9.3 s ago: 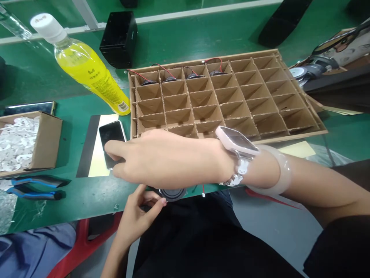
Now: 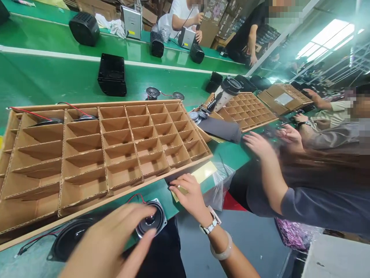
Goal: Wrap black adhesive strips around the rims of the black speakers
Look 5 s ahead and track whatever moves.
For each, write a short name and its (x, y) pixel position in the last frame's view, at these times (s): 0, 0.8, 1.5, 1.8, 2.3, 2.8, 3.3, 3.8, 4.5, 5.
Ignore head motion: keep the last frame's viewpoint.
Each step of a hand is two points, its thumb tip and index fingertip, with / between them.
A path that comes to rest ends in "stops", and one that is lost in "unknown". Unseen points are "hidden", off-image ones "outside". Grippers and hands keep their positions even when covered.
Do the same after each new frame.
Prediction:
black adhesive strip: hidden hidden (184, 234) (179, 247) (191, 224) (180, 206) (181, 195) (178, 201) (153, 183) (126, 199)
left hand: (160, 222)/(164, 196) (166, 188)/(172, 174) (156, 219)/(157, 208) (155, 202)/(159, 203) (142, 215)/(143, 204) (144, 207)/(130, 206) (143, 211)/(139, 210) (140, 223)/(144, 211) (145, 230)/(137, 220) (145, 237)/(145, 204)
right hand: (171, 186)/(173, 185) (299, 162)/(275, 156) (189, 208)/(161, 199) (174, 237)/(157, 232) (224, 206)/(212, 215) (227, 191)/(214, 204) (210, 175)/(200, 182) (206, 189)/(198, 200) (165, 160)/(155, 171) (136, 172)/(132, 177)

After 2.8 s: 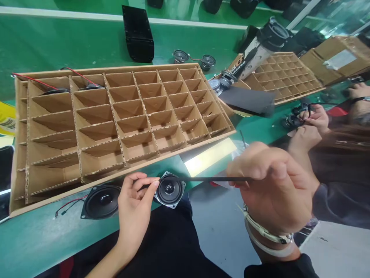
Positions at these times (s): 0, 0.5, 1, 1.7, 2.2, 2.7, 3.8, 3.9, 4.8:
black adhesive strip: (199, 179) (201, 168) (197, 175) (168, 156) (141, 171) (137, 167) (143, 177) (143, 179) (141, 181)
left hand: (159, 179)/(145, 177) (158, 182)/(154, 181) (156, 193)/(159, 182) (161, 199)/(152, 190) (161, 205)/(159, 177) (159, 205)/(158, 177) (160, 203)/(153, 196) (163, 208)/(155, 199) (163, 209)/(155, 197)
right hand: (273, 164)/(251, 179) (250, 144)/(234, 153) (244, 161)/(234, 173) (186, 125)/(173, 139) (150, 141)/(147, 144) (133, 140)/(127, 139) (147, 147)/(137, 156) (143, 147)/(128, 152) (147, 149)/(133, 162)

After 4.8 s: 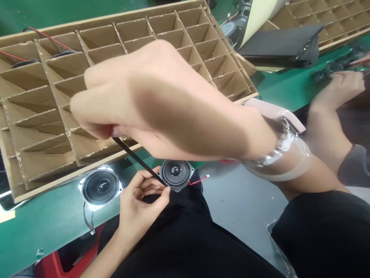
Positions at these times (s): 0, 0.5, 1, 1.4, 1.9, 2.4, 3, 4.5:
black speaker with metal frame: (176, 171) (176, 171) (179, 173) (180, 171) (180, 172) (182, 172) (185, 172) (185, 176)
black adhesive strip: (139, 161) (140, 158) (149, 171) (152, 163) (160, 156) (159, 157) (164, 156) (166, 173)
left hand: (170, 187)/(160, 176) (168, 181)/(159, 180) (177, 188)/(171, 174) (173, 185)/(173, 158) (171, 181)/(175, 154) (170, 177)/(169, 155) (174, 171)/(171, 165) (180, 186)/(173, 189)
right hand: (135, 116)/(119, 136) (129, 104)/(121, 127) unknown

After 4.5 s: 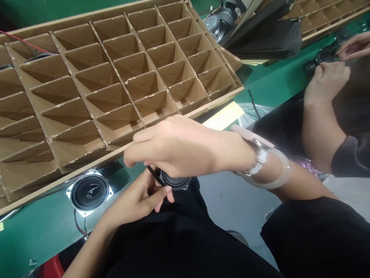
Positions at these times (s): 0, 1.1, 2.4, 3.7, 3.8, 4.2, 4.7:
black speaker with metal frame: (176, 175) (177, 173) (176, 176) (177, 178) (178, 178) (177, 179) (169, 163)
black adhesive strip: (154, 175) (156, 166) (151, 173) (159, 177) (158, 176) (156, 171) hidden
left hand: (171, 187)/(165, 190) (164, 172)/(166, 164) (165, 177)/(159, 173) (167, 184)/(167, 176) (166, 180)/(168, 171) (164, 172)/(168, 173) (159, 169)/(156, 154)
right hand: (157, 153)/(141, 165) (157, 151)/(152, 157) (162, 161)/(161, 169) (163, 168)/(162, 168) (162, 167)/(162, 167) (165, 167)/(162, 166) (178, 153)/(175, 140)

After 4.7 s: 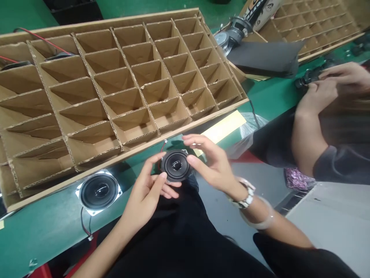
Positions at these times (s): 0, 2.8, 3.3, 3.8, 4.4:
black speaker with metal frame: (176, 165) hidden (169, 165) stops
black speaker with metal frame: (99, 191) (99, 191) (99, 191) (99, 191) (105, 216)
black adhesive strip: hidden (204, 119) hidden (26, 217) (119, 243)
left hand: (169, 171)/(164, 155) (175, 143)/(186, 134) unknown
right hand: (190, 156)/(187, 143) (228, 103)/(226, 113) unknown

